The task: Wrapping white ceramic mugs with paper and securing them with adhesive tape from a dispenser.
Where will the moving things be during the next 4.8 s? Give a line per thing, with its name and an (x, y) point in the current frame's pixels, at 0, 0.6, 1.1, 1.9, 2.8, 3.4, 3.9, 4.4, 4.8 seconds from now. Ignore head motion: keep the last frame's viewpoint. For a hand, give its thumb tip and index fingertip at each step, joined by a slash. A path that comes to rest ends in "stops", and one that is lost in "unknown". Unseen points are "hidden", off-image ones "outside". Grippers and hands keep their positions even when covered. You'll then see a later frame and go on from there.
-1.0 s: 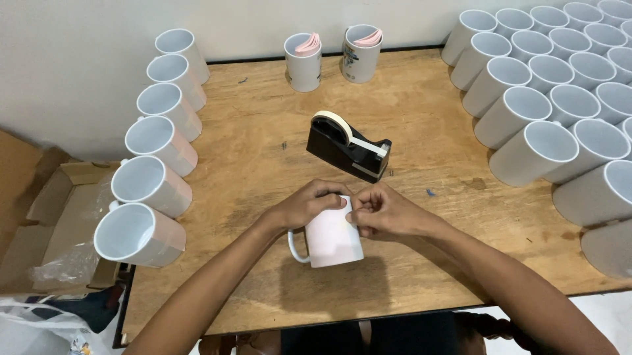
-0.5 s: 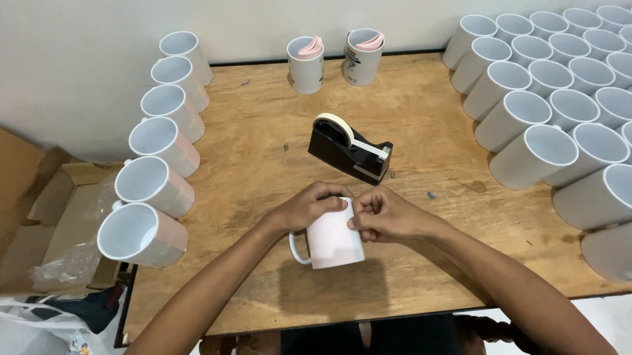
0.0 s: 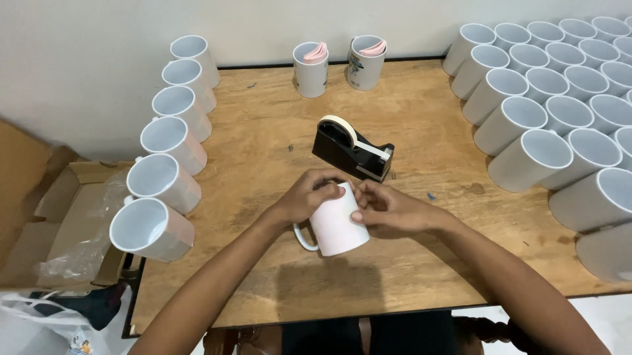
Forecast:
white ceramic mug wrapped in pale pink paper: (337, 221) (310, 246) (175, 302) (135, 293) (129, 297) (122, 301) (120, 301) (119, 300) (132, 290)
left hand: (345, 190)/(356, 187) (322, 225)/(323, 181) outside/(93, 310) (155, 324)/(111, 297) (149, 327)/(106, 296) (148, 331)/(109, 300) (148, 332)/(108, 302) (146, 324)/(100, 298) (153, 321)/(104, 293)
right hand: (353, 217)/(353, 205) (318, 270)/(308, 225) (170, 350)/(188, 267) (118, 342)/(145, 264) (105, 347)/(138, 268) outside/(110, 263) outside/(100, 273) (127, 349)/(121, 252) (152, 340)/(147, 243)

